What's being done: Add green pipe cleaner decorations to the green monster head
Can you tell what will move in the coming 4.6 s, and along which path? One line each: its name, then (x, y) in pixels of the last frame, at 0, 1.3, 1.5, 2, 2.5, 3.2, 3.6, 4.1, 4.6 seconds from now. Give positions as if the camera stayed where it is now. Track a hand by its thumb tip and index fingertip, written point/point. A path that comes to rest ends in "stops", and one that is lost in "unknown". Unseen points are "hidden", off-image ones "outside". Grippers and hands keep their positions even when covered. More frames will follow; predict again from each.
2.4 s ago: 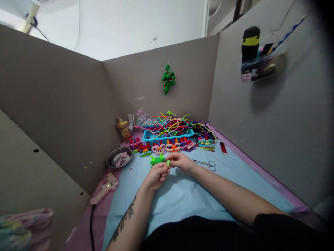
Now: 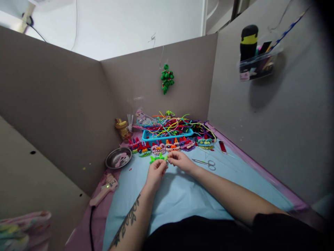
left hand: (167, 161)/(167, 166) (169, 164)/(168, 167) (170, 167)/(168, 169) (169, 163)/(168, 168) (169, 167)/(167, 170) (166, 163)/(165, 166) (164, 162)/(165, 162) (163, 162)/(164, 161) (160, 158)/(162, 156)
right hand: (167, 160)/(169, 160) (168, 162)/(166, 158) (168, 163)/(169, 162) (168, 162)/(169, 163) (169, 163)/(168, 164) (168, 159)/(165, 156) (167, 162)/(166, 164) (164, 162)/(167, 168) (164, 161)/(168, 166)

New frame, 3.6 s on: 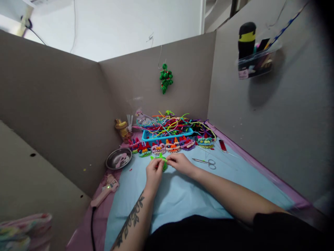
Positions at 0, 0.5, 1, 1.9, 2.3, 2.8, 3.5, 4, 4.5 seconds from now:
left hand: (164, 162)/(165, 162) (162, 162)/(164, 161) (160, 158)/(162, 156) (162, 161)/(164, 164) (161, 159)/(167, 161) (167, 162)/(169, 166) (167, 163)/(168, 169) (167, 162)/(168, 165) (168, 163)/(169, 167)

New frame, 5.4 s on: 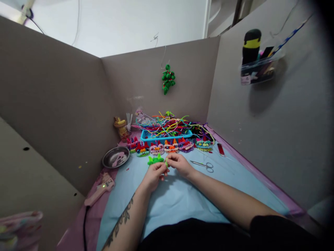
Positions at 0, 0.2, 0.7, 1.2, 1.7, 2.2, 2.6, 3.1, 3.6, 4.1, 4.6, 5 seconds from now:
light green pipe cleaner piece: (166, 163) (166, 163) (160, 159) (163, 160) (161, 159) (149, 157) (165, 164) (162, 159) (165, 162) (167, 162) (168, 165) (169, 167)
pale yellow pipe cleaner: (208, 132) (208, 132) (208, 132) (204, 122) (174, 117) (169, 151) (166, 166) (168, 163) (167, 165) (168, 165) (168, 169) (169, 171)
left hand: (168, 165)/(169, 171) (167, 165)/(168, 169) (161, 161)/(162, 164) (164, 162)/(165, 165) (161, 160)/(161, 162) (150, 158)/(152, 157) (166, 166)/(169, 166) (164, 162)/(162, 162) (168, 165)/(165, 163) (167, 165)/(167, 164) (169, 169)/(166, 166) (170, 172)/(166, 167)
right hand: (166, 161)/(167, 163) (166, 161)/(165, 161) (212, 122)/(210, 123) (210, 126)/(208, 124) (190, 130)/(185, 124) (191, 156)/(184, 156) (170, 168)/(165, 164) (172, 164)/(166, 163) (168, 166)/(168, 167) (169, 164)/(170, 165) (169, 168)/(169, 168) (169, 172)/(170, 170)

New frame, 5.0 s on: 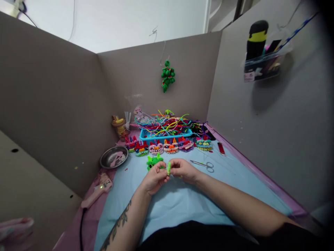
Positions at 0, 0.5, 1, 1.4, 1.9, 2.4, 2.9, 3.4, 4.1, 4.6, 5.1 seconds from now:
light green pipe cleaner piece: (169, 167) (170, 167) (170, 165) (171, 169) (180, 177) (177, 174) (177, 171) (172, 168) (169, 167) (174, 173) (173, 166)
pale yellow pipe cleaner: (169, 173) hidden hidden hidden hidden hidden hidden hidden (172, 171) (174, 179) (172, 169)
left hand: (170, 173)/(166, 168) (170, 167)/(168, 170) (171, 167)/(171, 166) (174, 172)/(177, 173) (181, 182)/(184, 183) (178, 178)/(179, 182) (177, 176)/(179, 177) (173, 171)/(174, 176) (171, 169)/(171, 176) (176, 181)/(174, 185) (174, 170)/(173, 176)
right hand: (169, 173)/(170, 170) (170, 168)/(170, 170) (172, 165)/(172, 168) (174, 169)/(171, 169) (179, 178)/(178, 178) (179, 179)/(178, 175) (178, 173)/(180, 172) (176, 171)/(177, 170) (172, 173)/(172, 167) (176, 176)/(171, 173) (172, 169)/(172, 169)

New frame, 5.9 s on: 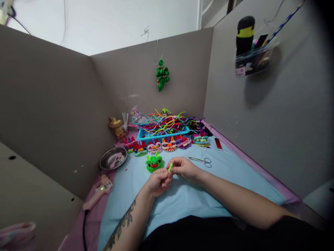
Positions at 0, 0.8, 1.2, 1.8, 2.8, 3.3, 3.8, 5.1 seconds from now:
left hand: (171, 172)/(169, 177) (171, 166)/(171, 171) (168, 166)/(168, 170) (170, 171)/(170, 176) (173, 173)/(171, 179) (171, 167)/(171, 173) (174, 174)/(173, 180) (171, 168)/(174, 170)
right hand: (170, 171)/(168, 168) (170, 167)/(169, 167) (171, 166)/(172, 167) (171, 166)/(170, 166) (171, 170)/(169, 168) (171, 166)/(169, 164) (172, 169)/(171, 170) (172, 161)/(174, 163)

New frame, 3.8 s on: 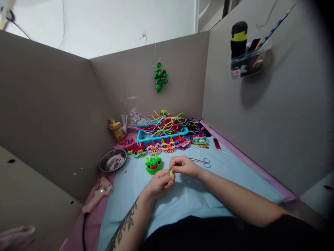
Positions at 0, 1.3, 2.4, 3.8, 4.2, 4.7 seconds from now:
light green pipe cleaner piece: (171, 172) (171, 167) (168, 167) (167, 163) (169, 163) (171, 168)
pale yellow pipe cleaner: (172, 176) (172, 175) (168, 168) (166, 165) (168, 166) (170, 171)
left hand: (174, 175)/(172, 181) (170, 169)/(173, 171) (169, 168)/(171, 169) (168, 166)/(169, 172) (168, 166)/(169, 171) (170, 171)/(170, 177)
right hand: (171, 170)/(171, 171) (172, 162)/(174, 164) (171, 165)/(171, 167) (170, 159)/(170, 162) (170, 163)/(170, 163) (172, 165)/(173, 166)

